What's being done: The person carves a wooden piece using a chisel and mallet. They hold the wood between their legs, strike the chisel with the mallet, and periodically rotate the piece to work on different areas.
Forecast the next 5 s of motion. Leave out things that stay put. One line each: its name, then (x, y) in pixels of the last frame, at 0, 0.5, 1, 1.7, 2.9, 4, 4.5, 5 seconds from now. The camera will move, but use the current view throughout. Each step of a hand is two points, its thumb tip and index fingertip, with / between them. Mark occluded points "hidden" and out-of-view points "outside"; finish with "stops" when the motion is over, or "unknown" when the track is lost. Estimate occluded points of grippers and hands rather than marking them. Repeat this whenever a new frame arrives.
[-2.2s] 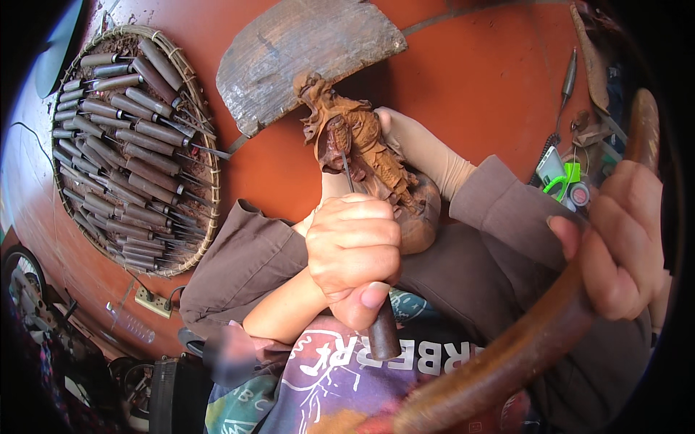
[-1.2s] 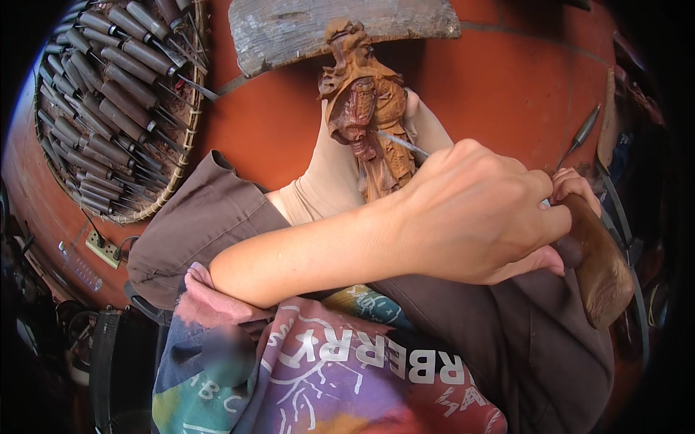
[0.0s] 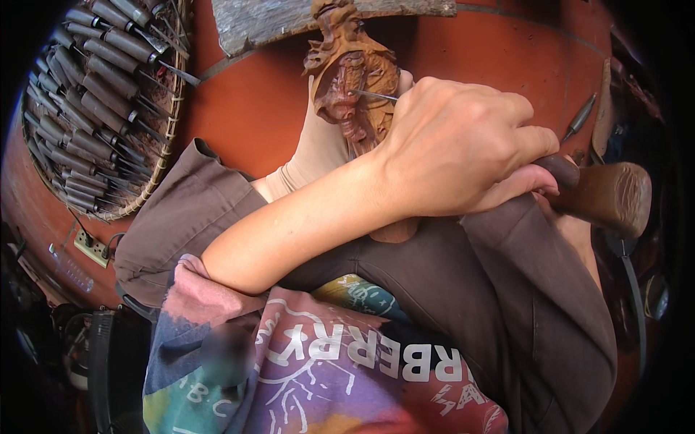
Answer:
wood-handled carving chisel: (395, 100) (392, 94) (562, 133) (359, 192) (357, 173) (365, 153) (364, 150) (376, 132)
curved wooden mallet stick: (599, 195) (604, 170) (636, 191) (564, 277) (543, 285) (550, 315) (570, 320) (567, 297)
left hand: (541, 192)/(551, 152) (523, 154)/(536, 123) (562, 167)/(581, 111) (450, 322)/(406, 287) (406, 306)/(368, 264) (419, 306)/(385, 259) (416, 292)/(377, 258) (432, 284)/(375, 256)
right hand: (527, 200)/(539, 180) (540, 198)/(548, 178) (569, 185)/(579, 170) (560, 244)/(572, 222) (553, 239)/(571, 227) (566, 239)/(589, 265) (592, 231)/(615, 265) (587, 212)/(610, 236)

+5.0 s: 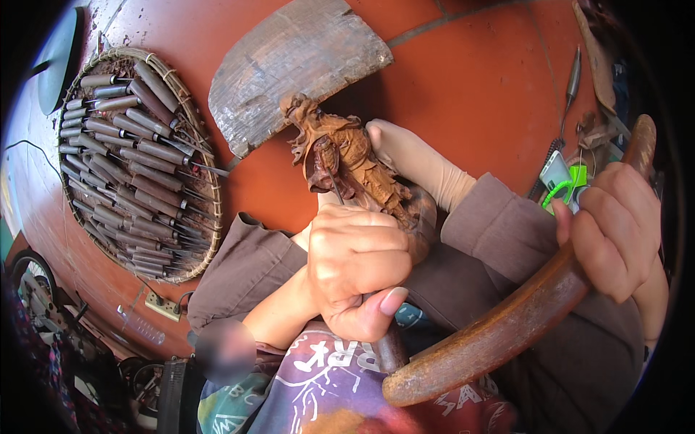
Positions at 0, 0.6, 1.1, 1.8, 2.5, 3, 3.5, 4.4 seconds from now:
wood-handled carving chisel: (342, 202) (331, 253) (327, 253) (251, 202) (286, 208) (278, 193) (288, 189) (372, 247)
curved wooden mallet stick: (552, 291) (540, 301) (536, 286) (530, 278) (534, 283) (92, 123) (95, 129) (548, 307)
left hand: (390, 300)/(368, 284) (417, 269)/(367, 191) (318, 266)/(327, 234) (145, 210)/(173, 258) (155, 234)/(214, 279) (139, 206)/(208, 219) (143, 193)/(209, 211) (430, 336)/(402, 315)
right hand: (564, 199)/(588, 219) (543, 227)/(563, 236) (544, 224)/(558, 223) (539, 234)/(550, 217) (551, 236)/(562, 212) (520, 180)/(503, 137) (497, 189)/(477, 151) (565, 284)/(566, 247)

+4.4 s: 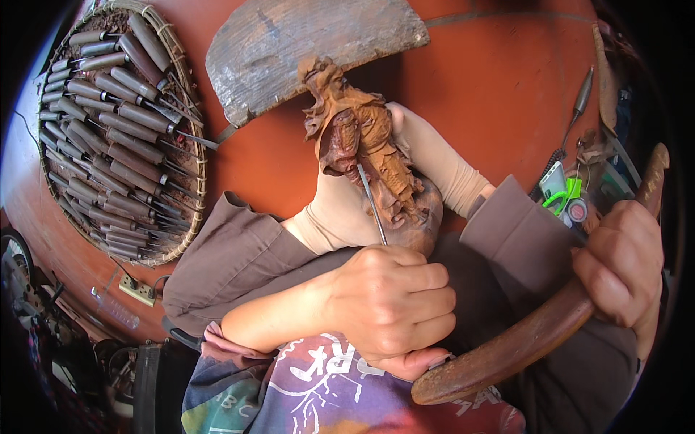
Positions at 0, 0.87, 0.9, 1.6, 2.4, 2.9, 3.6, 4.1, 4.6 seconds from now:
wood-handled carving chisel: (384, 242) (370, 224) (368, 223) (366, 222) (358, 212) (364, 208) (366, 204) (330, 247) (375, 216)
curved wooden mallet stick: (561, 315) (555, 326) (556, 322) (555, 315) (551, 338) (567, 340) (574, 344) (571, 311) (562, 303)
left hand: (446, 343)/(412, 319) (398, 353)/(393, 313) (395, 356)/(391, 313) (395, 351)/(396, 308) (378, 340)/(364, 299) (405, 343)/(387, 301) (407, 334)/(388, 294) (411, 420)/(382, 332) (444, 307)/(417, 292)
right hand: (576, 293)/(585, 258) (569, 302)/(581, 259) (569, 304)/(582, 261) (568, 299)/(578, 254) (563, 284)/(581, 284) (590, 245)/(616, 282) (580, 254)/(607, 275) (563, 245)/(587, 249) (563, 239)/(582, 242)

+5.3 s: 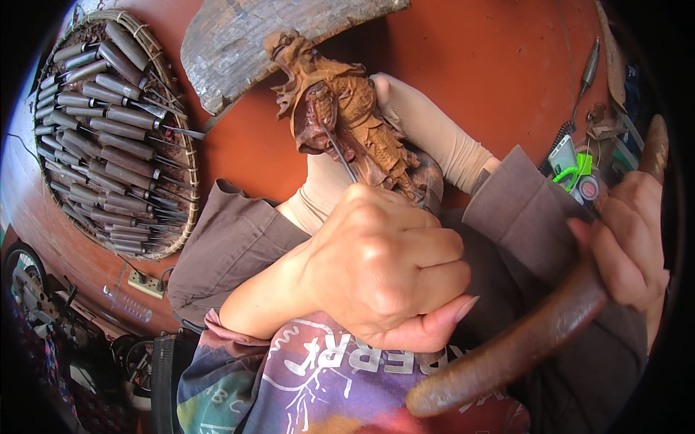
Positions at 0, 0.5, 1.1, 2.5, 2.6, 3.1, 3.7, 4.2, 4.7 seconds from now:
wood-handled carving chisel: (355, 181) (352, 162) (370, 224) (313, 224) (342, 222) (360, 216) (355, 204) stops
curved wooden mallet stick: (573, 304) (585, 283) (577, 282) (568, 282) (570, 282) (566, 281) (559, 279) stops
left hand: (452, 299)/(417, 277) (479, 276)/(447, 256) (465, 341)/(424, 311) (411, 403)/(368, 322) (428, 381)/(406, 305) (441, 373)/(407, 302) (420, 363)/(396, 298) (429, 331)/(403, 279) (431, 335)/(398, 280)
right hand: (590, 217)/(609, 231) (594, 212)/(619, 229) (573, 206)/(595, 219) (567, 223)/(579, 203) (566, 225)/(580, 207) (565, 223)/(575, 199) (564, 215)/(572, 194) stops

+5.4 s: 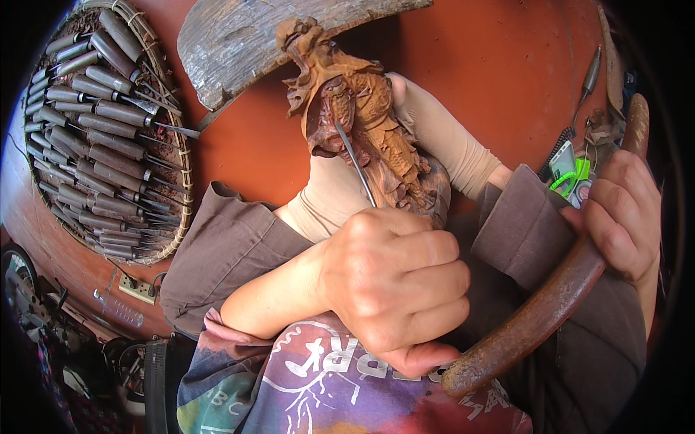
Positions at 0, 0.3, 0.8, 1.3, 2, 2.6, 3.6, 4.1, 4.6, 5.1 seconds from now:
wood-handled carving chisel: (374, 205) (372, 203) (373, 205) (371, 202) (371, 192) (371, 182) (362, 172) (405, 218) (370, 213) (366, 205)
curved wooden mallet stick: (569, 282) (569, 283) (569, 283) (569, 282) (594, 322) (594, 311) (589, 305) (590, 301) (577, 301) (576, 297)
left hand: (447, 346)/(415, 290) (445, 352)/(417, 292) (444, 346)/(414, 288) (460, 366)/(423, 300) unknown
right hand: (567, 220)/(594, 207) (567, 220)/(594, 207) (568, 218)/(593, 208) (569, 217)/(594, 207) (597, 215)/(625, 244) (598, 213)/(621, 236) (602, 191)/(631, 224) (589, 205)/(622, 231) (586, 209)/(612, 227) (582, 206)/(605, 223)

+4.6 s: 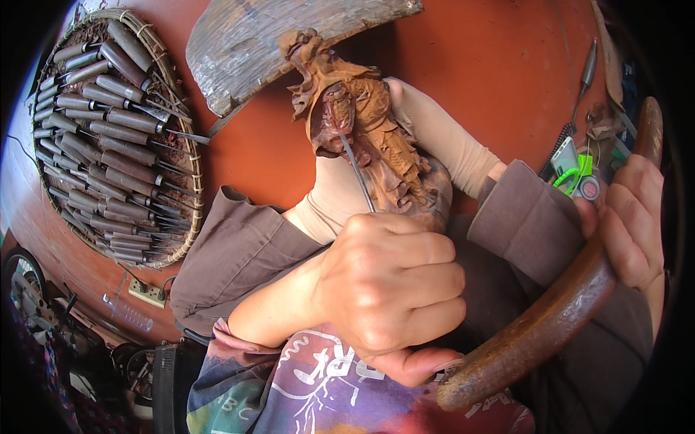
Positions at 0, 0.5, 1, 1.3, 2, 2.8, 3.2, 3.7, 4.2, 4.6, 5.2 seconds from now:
wood-handled carving chisel: (371, 210) (367, 203) (367, 197) (368, 192) (362, 189) (363, 180) (367, 166) (380, 214) (364, 202) (364, 198) (366, 194)
curved wooden mallet stick: (578, 291) (576, 286) (576, 287) (574, 286) (573, 281) (575, 279) (596, 309) (586, 290) (573, 282) (575, 282) (573, 292)
left hand: (438, 352)/(413, 302) (427, 361)/(400, 299) (435, 341)/(400, 290) (477, 348)/(416, 296) (457, 365)/(412, 295) (458, 347)/(416, 285) (470, 318)/(421, 277) (445, 359)/(413, 306) (414, 360)/(400, 302) (410, 354)/(391, 296) (447, 342)/(416, 289)
right hand: (584, 200)/(608, 214) (579, 197)/(601, 210) (579, 202)/(599, 211) (579, 205)/(601, 212) (576, 198)/(598, 204) (579, 201)/(601, 208) (596, 208)/(633, 235) (581, 203)/(612, 208) (573, 195)/(598, 199) (573, 197)/(596, 199) (581, 199)/(606, 211)

